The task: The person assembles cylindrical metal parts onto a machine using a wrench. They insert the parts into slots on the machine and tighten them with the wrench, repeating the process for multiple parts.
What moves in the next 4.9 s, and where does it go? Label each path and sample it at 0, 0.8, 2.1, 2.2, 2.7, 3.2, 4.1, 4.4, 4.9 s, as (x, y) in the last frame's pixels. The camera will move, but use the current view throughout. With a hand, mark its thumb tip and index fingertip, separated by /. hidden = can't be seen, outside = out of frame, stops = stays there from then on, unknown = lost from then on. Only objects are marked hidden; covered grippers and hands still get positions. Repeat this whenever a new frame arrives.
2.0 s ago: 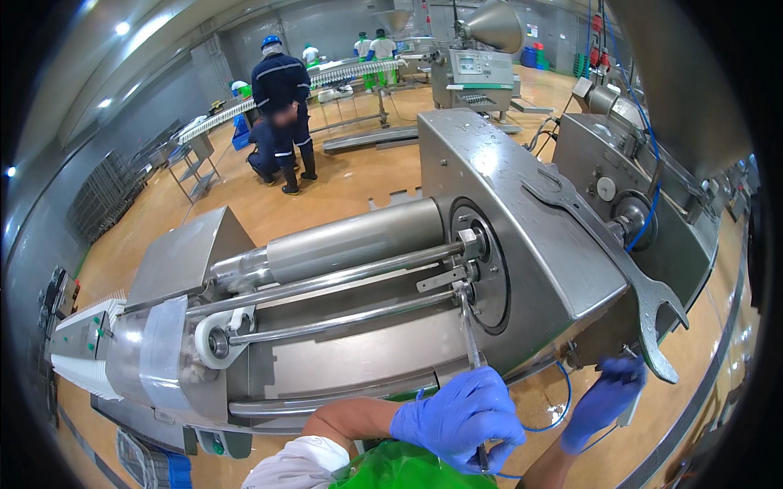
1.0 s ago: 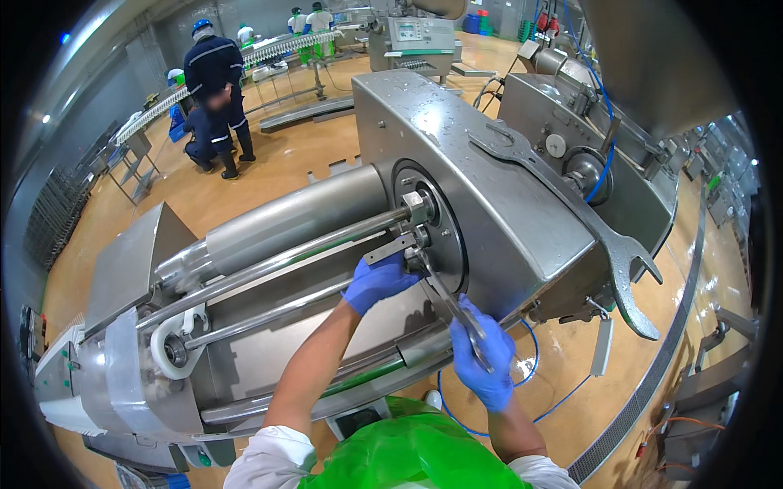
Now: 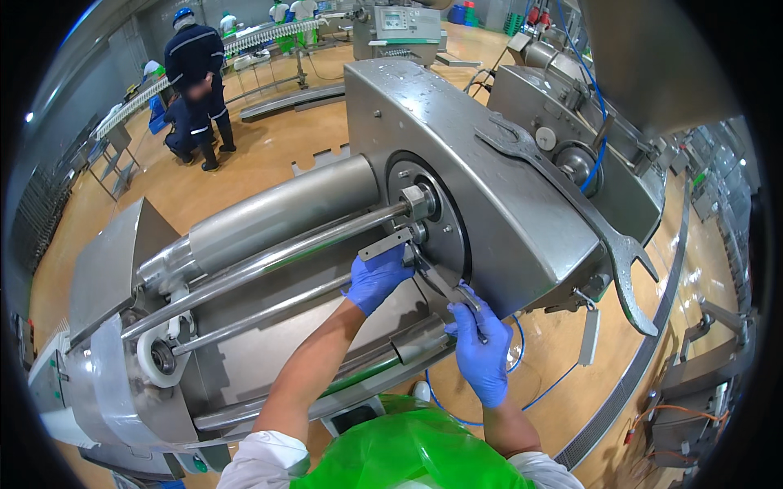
small steel open-ended wrench: (449, 292) (456, 290) (446, 293) (453, 297) (473, 295) (446, 251) (436, 292) (434, 297) (402, 332)
left hand: (412, 272)/(402, 247) (416, 270)/(408, 238) (475, 342)/(462, 296) (485, 338)/(477, 296) (490, 310)/(470, 254) (475, 263)/(450, 218) (485, 341)/(488, 309) (479, 359)/(484, 328) (459, 372)/(454, 324)
right hand: (456, 317)/(463, 294) (483, 342)/(487, 342) (629, 252)/(615, 233) (629, 254)/(614, 230) (622, 298)/(604, 257) (584, 305)/(581, 266) (466, 351)/(473, 316) (453, 360)/(467, 345) (434, 363)/(446, 358)

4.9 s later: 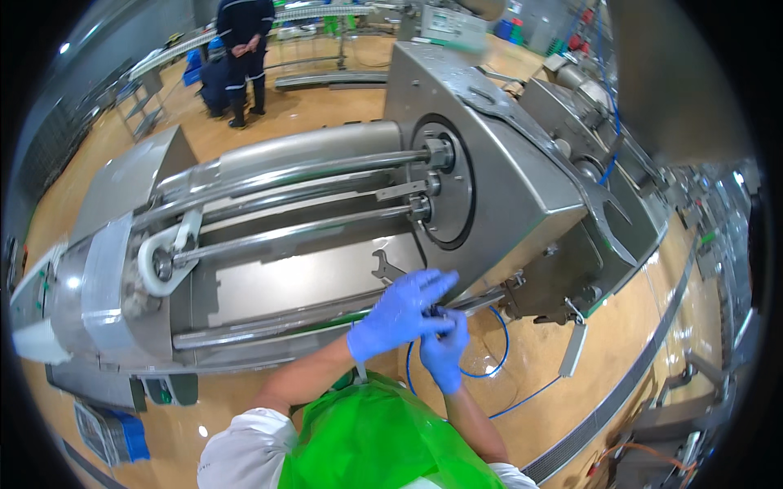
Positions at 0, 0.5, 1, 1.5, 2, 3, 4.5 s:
small steel open-ended wrench: (399, 276) (328, 274) (331, 276) (331, 276) (331, 276) (331, 276) hidden
large flat double-ended wrench: (557, 156) (557, 156) (557, 156) (557, 156) (557, 156) (557, 156) (537, 240)
left hand: (445, 326)/(449, 275) (278, 372)/(257, 352) (174, 394)/(170, 387) (171, 393)/(168, 395) (173, 391)/(169, 394) (295, 346)/(296, 332) (424, 168)/(429, 135)
right hand: (422, 318)/(435, 315) (371, 261)/(374, 265) (355, 365)/(360, 359) (354, 384)/(355, 382) (357, 381)/(360, 380) (382, 368)/(386, 365) (563, 316)/(578, 331)

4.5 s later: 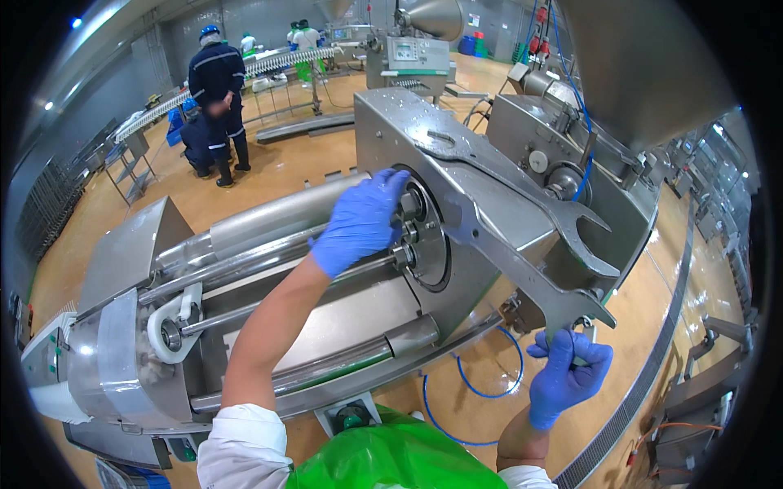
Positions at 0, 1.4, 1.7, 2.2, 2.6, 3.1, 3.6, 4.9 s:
large flat double-ended wrench: (516, 268) (479, 237) (477, 234) (488, 243) (494, 253) (489, 234) (453, 304) (483, 396)
large flat double-ended wrench: (520, 183) (528, 187) (539, 176) (459, 144) (492, 191) (452, 119) (678, 396) (521, 311)
left hand: (399, 217)/(399, 184) (546, 282)/(548, 246) (533, 280)/(550, 257) (545, 291)/(557, 267) (563, 309)/(569, 280) (561, 283)/(562, 225) (510, 391)/(547, 364) (491, 410)/(484, 381)
right hand: (551, 336)/(568, 347) (638, 250)/(619, 238) (685, 266)/(654, 287) (572, 17)/(555, 59) (645, 141)/(616, 204) outside/(540, 14) unknown

